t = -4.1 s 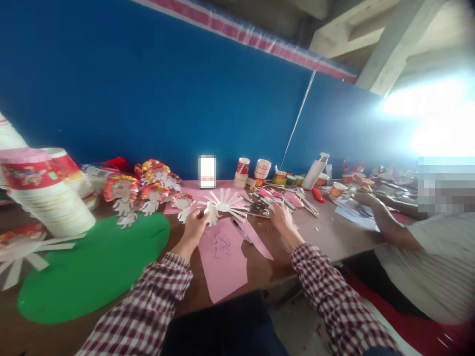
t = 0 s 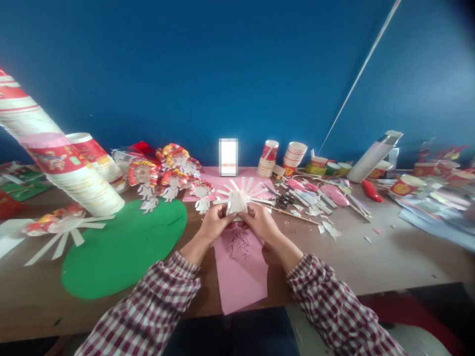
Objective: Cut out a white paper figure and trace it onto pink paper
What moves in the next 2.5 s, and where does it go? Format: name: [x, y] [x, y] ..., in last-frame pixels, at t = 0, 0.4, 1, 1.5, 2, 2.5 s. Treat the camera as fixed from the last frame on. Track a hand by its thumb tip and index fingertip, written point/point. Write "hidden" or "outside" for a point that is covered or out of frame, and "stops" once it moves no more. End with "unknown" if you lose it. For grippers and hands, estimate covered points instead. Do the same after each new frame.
left hand: [240, 213]/[236, 208] [239, 211]/[236, 208] [232, 204]/[234, 209] [233, 208]/[233, 211] [232, 209]/[231, 214] [238, 213]/[237, 219]

